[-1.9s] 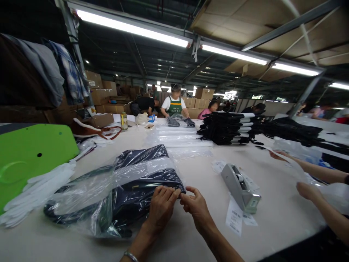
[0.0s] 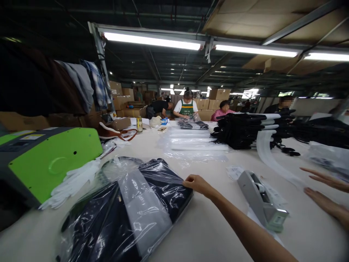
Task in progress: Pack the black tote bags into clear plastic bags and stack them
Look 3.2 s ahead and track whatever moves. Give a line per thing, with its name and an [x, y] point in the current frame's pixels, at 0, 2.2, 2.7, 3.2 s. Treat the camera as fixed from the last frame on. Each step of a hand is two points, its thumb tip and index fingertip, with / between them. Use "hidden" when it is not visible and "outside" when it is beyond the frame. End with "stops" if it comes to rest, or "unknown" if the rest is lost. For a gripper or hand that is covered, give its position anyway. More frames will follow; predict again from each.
black tote bag in clear plastic bag: [134, 207] [134, 188] [134, 186] [134, 189]
right hand: [184, 182]/[186, 183] [157, 224]/[157, 221] [156, 227]/[150, 226] [164, 224]/[160, 222]

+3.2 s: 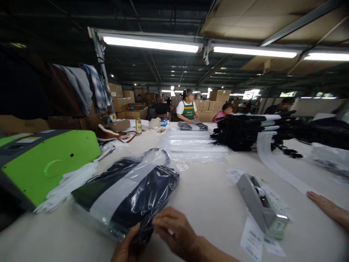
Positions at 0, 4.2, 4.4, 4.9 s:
left hand: [141, 221]/[141, 219] [142, 229]/[139, 221] [144, 227]/[141, 223] [141, 229]/[144, 225]
right hand: [157, 231]/[153, 228] [294, 239]/[298, 245] [220, 225]/[216, 224] [147, 230]/[156, 226]

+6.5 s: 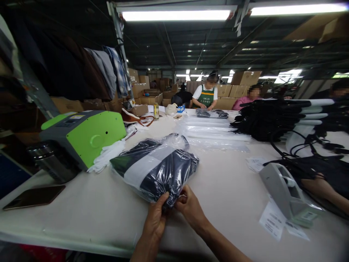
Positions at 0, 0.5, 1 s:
left hand: [169, 193]/[166, 189] [173, 194]/[172, 191] [157, 209]/[162, 192]
right hand: [173, 201]/[177, 194] [178, 199]/[176, 193] [191, 193]/[187, 189]

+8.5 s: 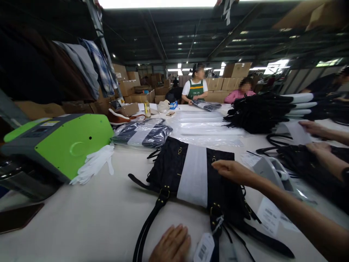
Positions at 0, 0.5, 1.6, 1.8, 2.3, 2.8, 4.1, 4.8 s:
black tote bag with white band and tags: [194, 176] [194, 176] [194, 176] [194, 176] [194, 176] [195, 174] [199, 188] [198, 187]
right hand: [223, 173]/[213, 167] [222, 239]/[209, 236] [247, 242]/[249, 236] [238, 201]/[233, 194] [224, 231]/[214, 212] [213, 183]/[217, 194] [238, 188]/[234, 180] [170, 161]/[168, 155]

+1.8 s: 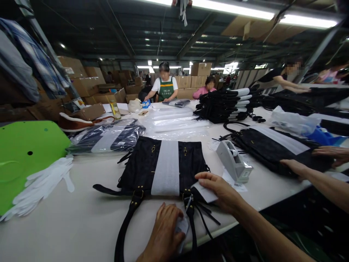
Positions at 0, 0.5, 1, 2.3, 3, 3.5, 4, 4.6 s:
black tote bag with white band and tags: [166, 168] [166, 168] [167, 167] [170, 180] [171, 178] [173, 172] [172, 174] [170, 185]
left hand: [175, 233]/[183, 220] [180, 201]/[176, 189] [140, 174]/[136, 165] [128, 195]/[124, 194] [128, 179]/[134, 174] [144, 171]/[146, 162] [133, 202]/[140, 193] [127, 215]/[125, 226]
right hand: [198, 181]/[196, 176] [189, 209]/[181, 196] [183, 171]/[188, 180] [202, 170]/[199, 165] [141, 161]/[139, 155] [135, 152]/[135, 154] [137, 164]/[139, 154] [125, 186]/[127, 172]

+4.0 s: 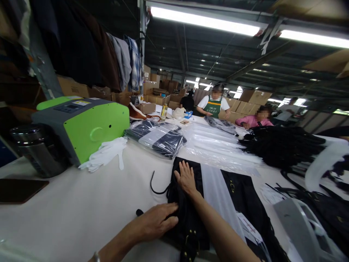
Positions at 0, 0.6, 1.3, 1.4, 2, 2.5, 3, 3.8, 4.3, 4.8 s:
black tote bag with white band and tags: [218, 207] [215, 222] [209, 219] [214, 221] [220, 223] [219, 215] [215, 207] [207, 199] [208, 199] [203, 204]
left hand: [177, 218]/[183, 211] [166, 229]/[160, 241] [166, 205]/[169, 189] [166, 197]/[169, 183] [180, 183]/[177, 185] [248, 194]/[261, 195] [249, 196]/[249, 200] [245, 191]/[250, 183] [244, 186]/[233, 181] [235, 173]/[231, 171]
right hand: [176, 172]/[180, 163] [166, 192]/[169, 177] [267, 236]/[264, 239] [262, 242]/[262, 243] [279, 225]/[275, 229] [264, 216]/[257, 207] [255, 221]/[253, 216] [250, 215]/[250, 216] [270, 197]/[272, 185] [232, 203]/[240, 195]

